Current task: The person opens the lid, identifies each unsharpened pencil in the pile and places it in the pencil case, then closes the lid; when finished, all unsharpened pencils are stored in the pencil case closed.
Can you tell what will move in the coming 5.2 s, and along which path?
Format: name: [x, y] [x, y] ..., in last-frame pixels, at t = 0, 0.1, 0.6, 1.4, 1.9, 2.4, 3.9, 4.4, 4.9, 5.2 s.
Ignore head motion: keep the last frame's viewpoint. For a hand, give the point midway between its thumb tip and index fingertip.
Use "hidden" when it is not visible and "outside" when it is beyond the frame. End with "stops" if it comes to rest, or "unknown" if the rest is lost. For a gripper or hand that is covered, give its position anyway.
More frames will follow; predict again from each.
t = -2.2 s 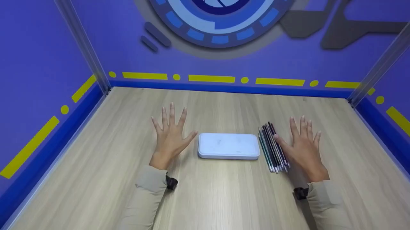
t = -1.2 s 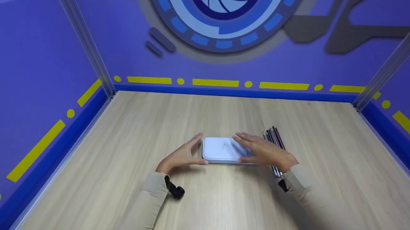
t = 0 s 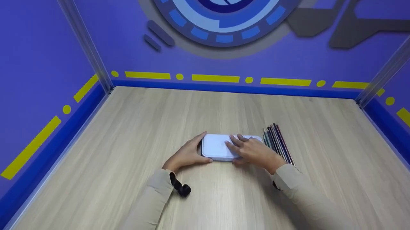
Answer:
pale blue hinged pencil case: [231, 148] [231, 148] [232, 148] [233, 148] [232, 147] [233, 147] [233, 138] stops
right hand: [231, 155] [232, 154] [233, 155] [250, 149] [258, 144] [257, 139] [266, 113] [264, 113] [261, 117] [261, 118]

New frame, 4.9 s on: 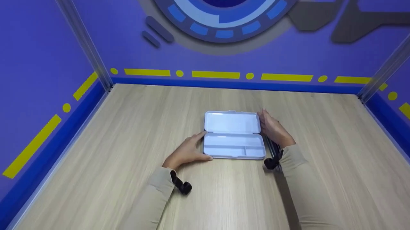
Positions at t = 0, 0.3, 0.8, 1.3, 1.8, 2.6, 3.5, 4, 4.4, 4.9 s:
red striped pencil: hidden hidden hidden hidden [288, 144] [288, 144] [290, 143] [289, 141] [283, 134] [272, 127]
right hand: [262, 114] [262, 114] [262, 114] [268, 118] [280, 130] [289, 144] [290, 145] [289, 144] [287, 138] [276, 131]

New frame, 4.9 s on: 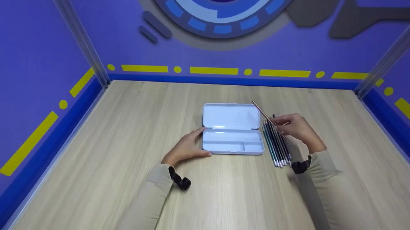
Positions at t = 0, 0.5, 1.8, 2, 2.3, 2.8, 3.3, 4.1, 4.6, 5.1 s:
red striped pencil: [270, 123] [257, 123] [234, 128] [234, 130] hidden hidden hidden hidden hidden hidden
right hand: [274, 127] [261, 128] [240, 132] [240, 133] [241, 134] [244, 134] [258, 131] [282, 134] [285, 139] [285, 140]

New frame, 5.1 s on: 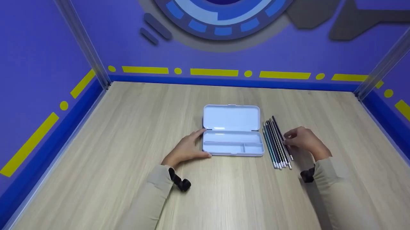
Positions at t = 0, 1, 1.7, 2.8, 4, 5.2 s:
dark blue pencil: [283, 138] [284, 137] [279, 127] [250, 124] [234, 134] [233, 141]
right hand: [285, 142] [286, 142] [282, 132] [254, 129] [241, 139] [259, 134]

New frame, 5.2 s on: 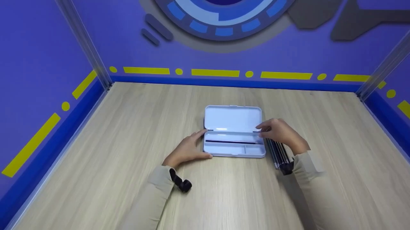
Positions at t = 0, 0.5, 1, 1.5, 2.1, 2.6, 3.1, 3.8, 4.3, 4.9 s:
dark patterned pencil: [283, 145] [283, 145] [283, 145] [283, 145] [286, 142] [286, 139] [282, 130] [267, 119] [255, 120] [242, 123]
right hand: [260, 135] [272, 133] [281, 138] [283, 142] [284, 141] [285, 137] [281, 130] [269, 123] [257, 122] [243, 125]

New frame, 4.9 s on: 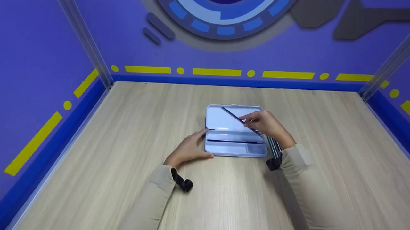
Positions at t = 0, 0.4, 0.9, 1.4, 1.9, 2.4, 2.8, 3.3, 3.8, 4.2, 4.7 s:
dark patterned pencil: [243, 123] [240, 127] [239, 132] [236, 136] stops
right hand: [244, 125] [241, 129] [239, 135] [240, 136] [247, 135] [264, 133] [275, 134] [281, 139] [283, 141] stops

